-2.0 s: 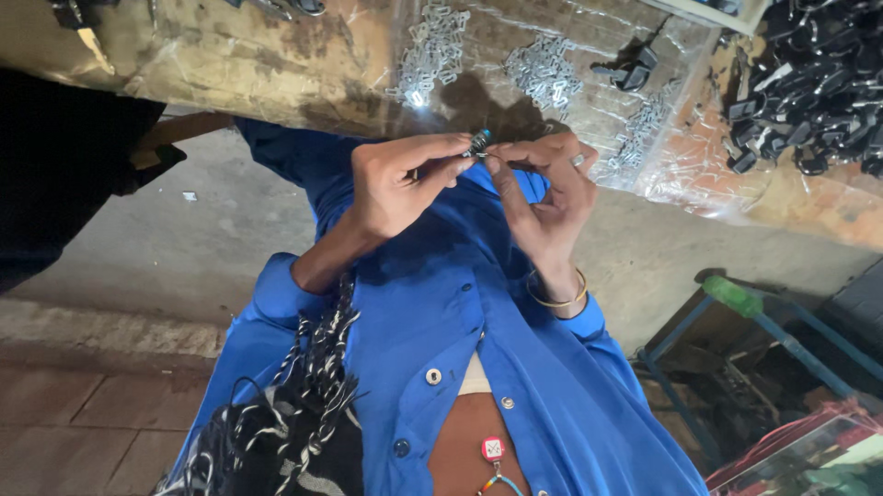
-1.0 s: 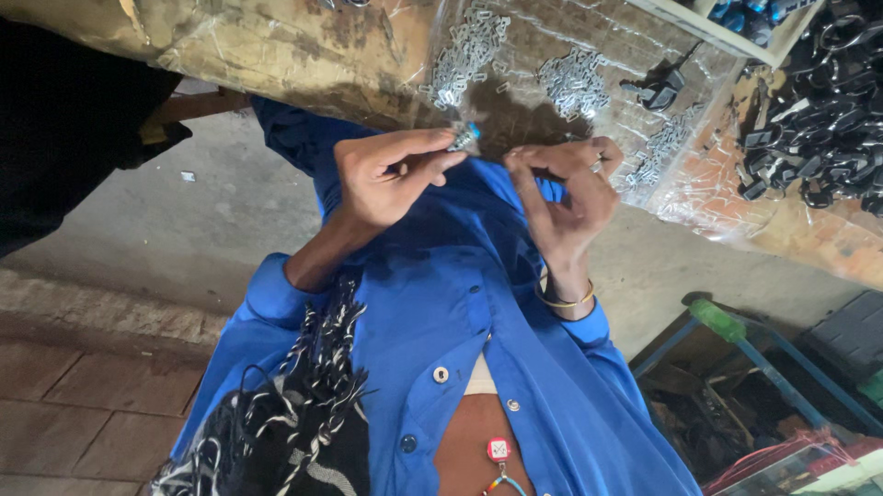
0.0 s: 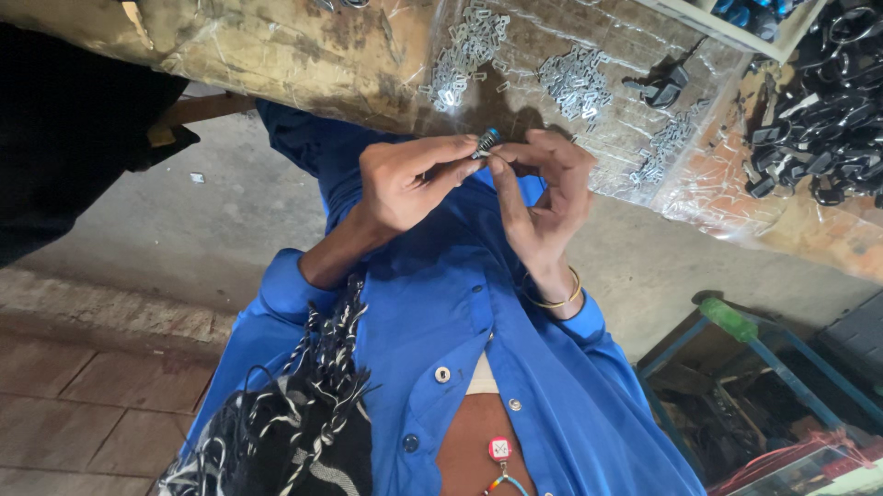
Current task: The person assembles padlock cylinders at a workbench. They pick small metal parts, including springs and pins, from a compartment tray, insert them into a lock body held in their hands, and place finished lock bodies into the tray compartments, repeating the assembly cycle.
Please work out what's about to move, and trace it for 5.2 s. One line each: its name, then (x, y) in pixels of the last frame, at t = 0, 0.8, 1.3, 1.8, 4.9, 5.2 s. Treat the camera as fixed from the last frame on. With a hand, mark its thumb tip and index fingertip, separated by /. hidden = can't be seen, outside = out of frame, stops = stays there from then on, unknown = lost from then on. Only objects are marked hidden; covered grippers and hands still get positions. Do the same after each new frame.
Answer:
metal lock cylinder with blue cap: (484, 143) (509, 165) (506, 156) (507, 179) hidden hidden
black-headed keys on a ring: (665, 84) (685, 76) (565, 168) (555, 193) hidden hidden
black-headed keys on a ring: hidden hidden hidden hidden (852, 147) (684, 83)
left hand: (470, 164)/(467, 139) (499, 166)/(509, 150) (498, 159)/(506, 140) (498, 185)/(499, 164) outside outside
right hand: (493, 162)/(523, 139) (642, 120)/(683, 105) (549, 177)/(569, 151) (523, 207)/(535, 187) (844, 146)/(856, 126) (676, 98)/(694, 77)

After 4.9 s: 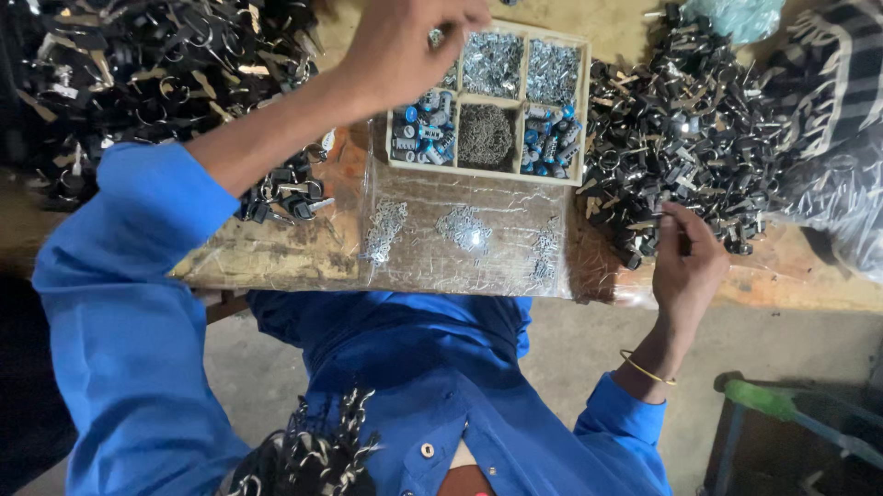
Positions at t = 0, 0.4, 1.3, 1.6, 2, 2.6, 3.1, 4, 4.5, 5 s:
metal lock cylinder with blue cap: hidden hidden (476, 106) (478, 130) (478, 131) (480, 139) stops
black-headed keys on a ring: (671, 220) (539, 210) (521, 208) stops
left hand: (495, 4)/(507, 10) (538, 147)/(550, 128) (475, 120)/(478, 95) (472, 142)/(475, 119) (469, 147)/(469, 124) (470, 155)/(469, 135) (475, 154)/(472, 136) stops
right hand: (671, 221)/(671, 207) (544, 220)/(546, 205) (493, 148)/(501, 139) (512, 135)/(507, 128) (505, 137)/(506, 129) (493, 141)/(494, 132) (486, 144)/(492, 134) (507, 126)/(507, 121) (495, 140)/(492, 131) (514, 128)/(516, 118)

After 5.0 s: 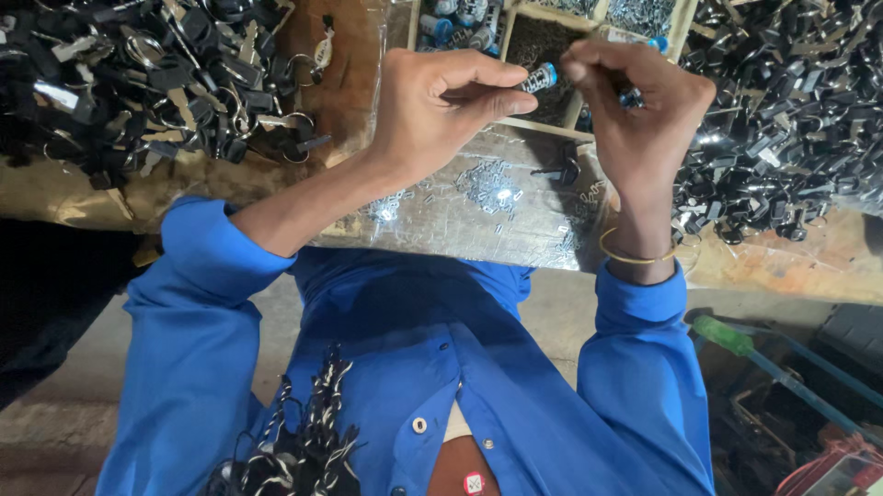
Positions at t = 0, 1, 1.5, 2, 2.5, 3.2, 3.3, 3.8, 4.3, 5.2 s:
right hand: (578, 61)/(585, 47) (565, 93)/(557, 73) (561, 81)/(557, 66) (562, 84)/(561, 68) (541, 88)/(541, 76) (554, 84)/(551, 70) (564, 79)/(564, 68) (561, 84)/(563, 75) (545, 92)/(545, 83) (553, 95)/(554, 84)

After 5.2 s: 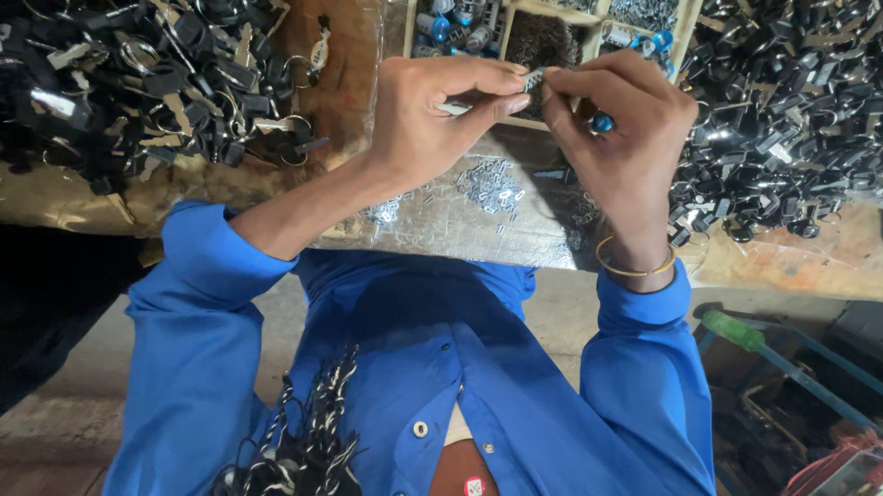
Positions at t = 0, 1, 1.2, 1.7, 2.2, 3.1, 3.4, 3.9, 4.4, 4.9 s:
metal lock cylinder with blue cap: (533, 80) (535, 76) (536, 70) (438, 157) (443, 252) (457, 254) (452, 247) (454, 248) (449, 252) (453, 241)
left hand: (515, 96)/(515, 82) (516, 89)/(513, 74) (517, 88)/(511, 67) (419, 175)/(410, 143) (433, 265)/(435, 242) (445, 267)/(445, 251) (437, 262)/(440, 245) (445, 264)/(440, 244) (441, 267)/(439, 245) (444, 256)/(440, 235)
right hand: (554, 93)/(555, 82) (585, 120)/(588, 106) (578, 188)/(579, 177) (429, 269)/(453, 212) (473, 265)/(472, 256) (479, 264)/(477, 244) (485, 271)/(486, 264) (464, 262)/(475, 250) (527, 257)/(548, 240) (477, 260)/(474, 251)

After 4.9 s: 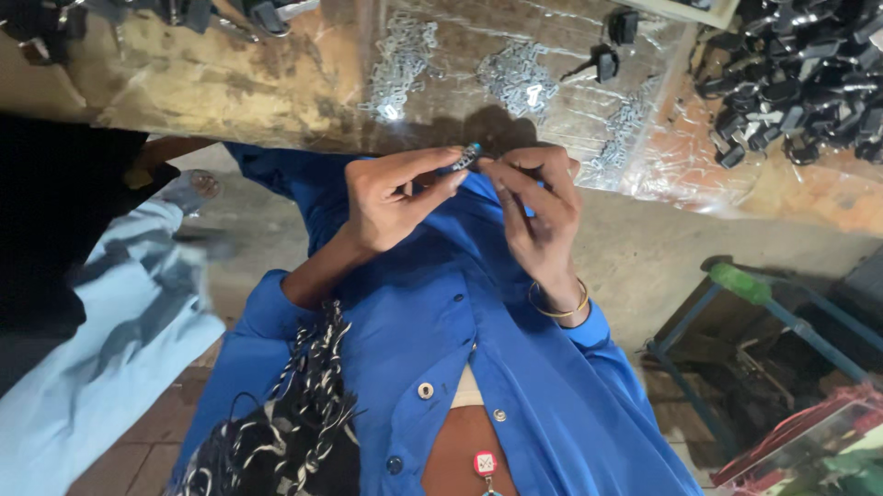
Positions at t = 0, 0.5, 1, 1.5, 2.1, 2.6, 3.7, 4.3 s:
metal lock cylinder with blue cap: (466, 157) (475, 161) (393, 139) (428, 151) (446, 155) (458, 165) (454, 164) (450, 158)
left hand: (455, 175)/(453, 148) (457, 186)/(460, 163) (393, 163)/(377, 139) (422, 174)/(413, 149) (438, 177)/(432, 152) (447, 186)/(444, 160) (445, 185)/(440, 163) (441, 180)/(436, 158)
right hand: (493, 179)/(492, 166) (478, 183)/(489, 174) (436, 145)/(445, 93) (463, 182)/(473, 160) (488, 169)/(491, 159) (467, 176)/(489, 161) (542, 178)/(597, 138) (526, 196)/(537, 193)

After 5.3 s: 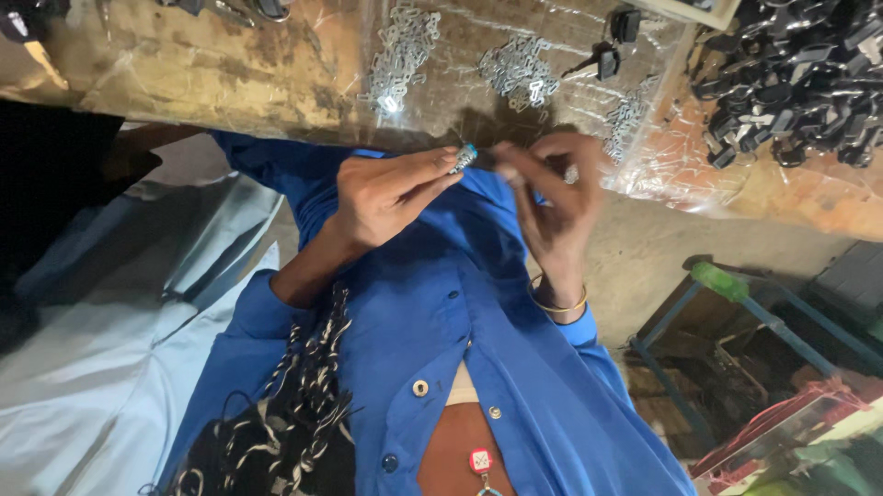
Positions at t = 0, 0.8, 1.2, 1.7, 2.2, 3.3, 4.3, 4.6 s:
metal lock cylinder with blue cap: (462, 158) (457, 151) (461, 148) (476, 175) (467, 172) (531, 206) hidden hidden
black-headed keys on a ring: (613, 48) (613, 48) (613, 48) (613, 48) (628, 93) hidden hidden hidden
black-headed keys on a ring: hidden hidden hidden hidden hidden hidden (777, 134) (664, 121)
left hand: (451, 177)/(448, 156) (446, 172)/(441, 149) (451, 171)/(444, 145) (456, 190)/(463, 176) (473, 183)/(470, 151) (472, 196)/(463, 169) (489, 108)/(499, 85) outside
right hand: (496, 171)/(505, 149) (508, 183)/(519, 176) (476, 170)/(512, 136) (460, 190)/(476, 161) (603, 107)/(633, 87) (576, 210)/(556, 196) (762, 105)/(767, 117) (647, 106)/(672, 120)

